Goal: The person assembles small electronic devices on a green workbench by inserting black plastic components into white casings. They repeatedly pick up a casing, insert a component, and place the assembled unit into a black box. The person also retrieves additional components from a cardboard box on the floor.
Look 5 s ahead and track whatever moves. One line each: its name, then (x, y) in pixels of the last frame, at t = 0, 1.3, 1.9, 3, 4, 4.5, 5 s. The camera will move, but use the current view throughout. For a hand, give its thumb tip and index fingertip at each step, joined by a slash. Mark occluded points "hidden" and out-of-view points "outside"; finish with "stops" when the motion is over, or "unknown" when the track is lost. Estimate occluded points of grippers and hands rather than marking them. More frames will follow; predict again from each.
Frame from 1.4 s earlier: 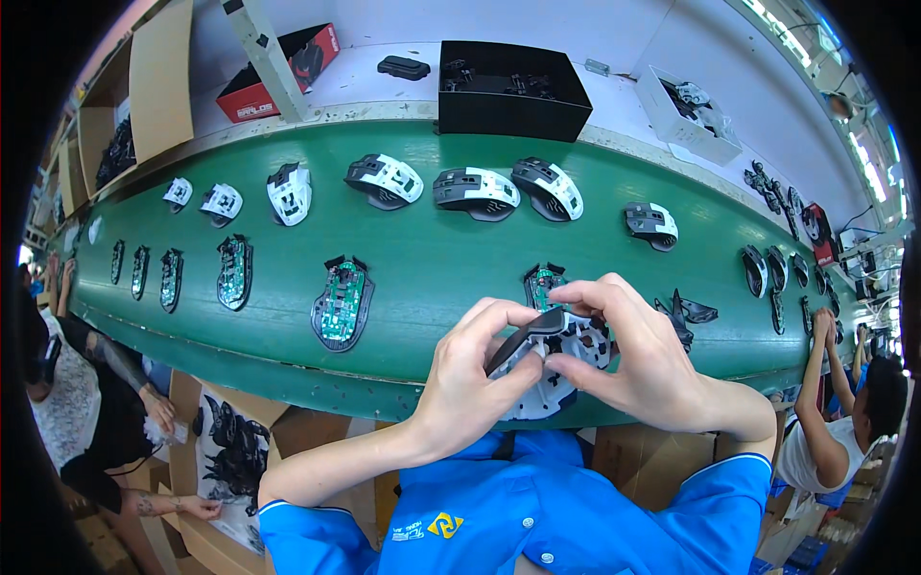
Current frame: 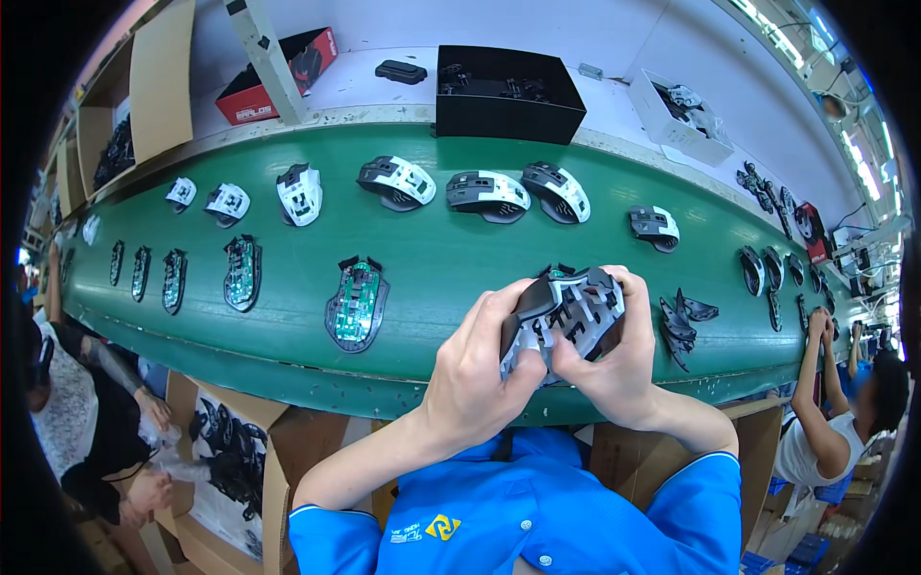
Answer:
white and black mouse shell: (564, 319) (736, 242) stops
white and black mouse shell: (555, 191) (555, 191) (519, 111) (316, 110) (322, 101) stops
white and black mouse shell: (653, 226) (653, 226) (631, 207) (363, 109) stops
white and black mouse shell: (488, 194) (488, 194) (488, 194) (488, 194) (488, 194) (531, 187) (523, 194)
bunch of black plastic side panels: (682, 323) (682, 323) (682, 323) (682, 323) (663, 270) (473, 248) (464, 266)
left hand: (527, 344)/(527, 279) (523, 216)/(571, 176) (495, 140)/(515, 92) (318, 102)/(290, 86) (491, 234)/(506, 164) (506, 200)/(535, 170) (534, 174)/(489, 141)
right hand: (548, 339)/(589, 273) (677, 256)/(687, 202) (644, 240)/(642, 196) (679, 302)/(688, 249) (647, 290)/(661, 263) (485, 282)/(474, 249) (530, 296)/(512, 248)

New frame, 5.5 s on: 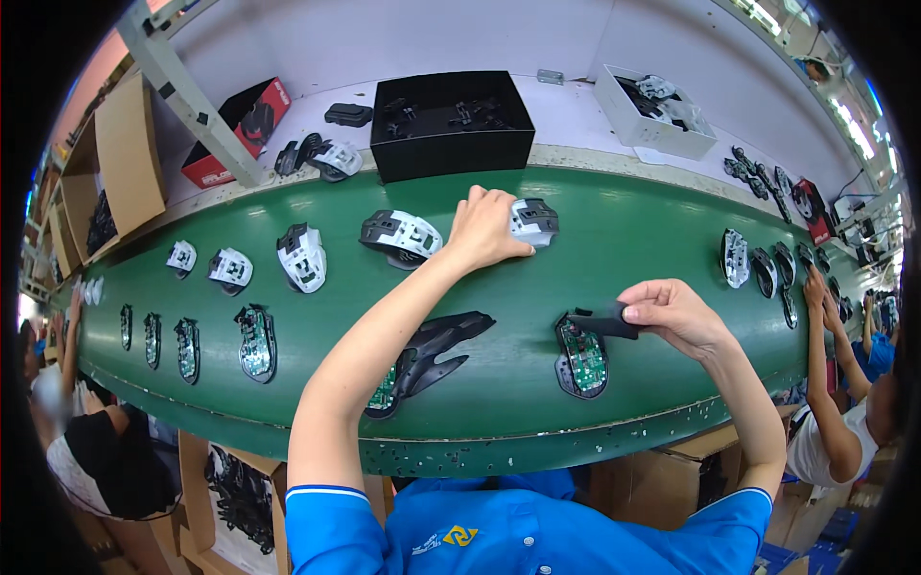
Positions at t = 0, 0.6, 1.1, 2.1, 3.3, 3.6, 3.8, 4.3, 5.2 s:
white and black mouse shell: (528, 223) (538, 343) (497, 383) (490, 398) (495, 423) (482, 401) (479, 404) (467, 411) (300, 350)
black plastic side panel: (604, 323) (565, 399) (517, 440) (523, 447) (524, 472) (508, 439) (507, 441) (485, 453) (281, 346)
left hand: (522, 250)/(511, 202) (535, 406)/(523, 316) (491, 464)/(474, 310) (482, 474)/(456, 348) (488, 499)/(463, 379) (467, 474)/(456, 363) (470, 484)/(456, 361) (453, 477)/(445, 361) (253, 332)/(326, 332)
right hand: (627, 314)/(613, 299) (591, 399)/(581, 373) (548, 445)/(535, 424) (559, 431)/(562, 405) (547, 491)/(494, 341) (526, 444)/(488, 327) (528, 440)/(482, 318) (494, 471)/(476, 335) (455, 123)/(447, 115)

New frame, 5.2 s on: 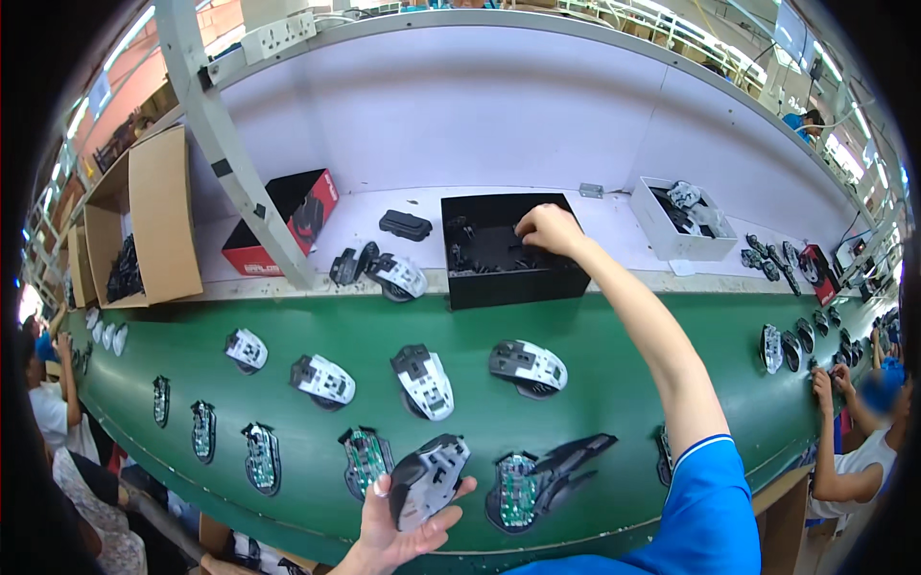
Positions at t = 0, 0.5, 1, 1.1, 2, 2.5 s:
white and black mouse shell: (427, 482) (434, 445) (507, 508) (513, 524) (541, 547) (520, 523)
black plastic side panel: (404, 479) (399, 444) hidden hidden hidden hidden
small black button insert: hidden (505, 273) (511, 515) (518, 526) (542, 538) (519, 513)
left hand: (371, 465)/(450, 462) (383, 424)/(458, 425) (488, 490)/(536, 497) (499, 509)/(543, 517) (534, 539)/(540, 509) (513, 516)/(511, 487)
right hand: (529, 241)/(520, 232) (499, 260)/(495, 266) (544, 526)/(532, 514) (554, 534)/(542, 528) (562, 548)/(562, 493) (545, 554)/(564, 454)

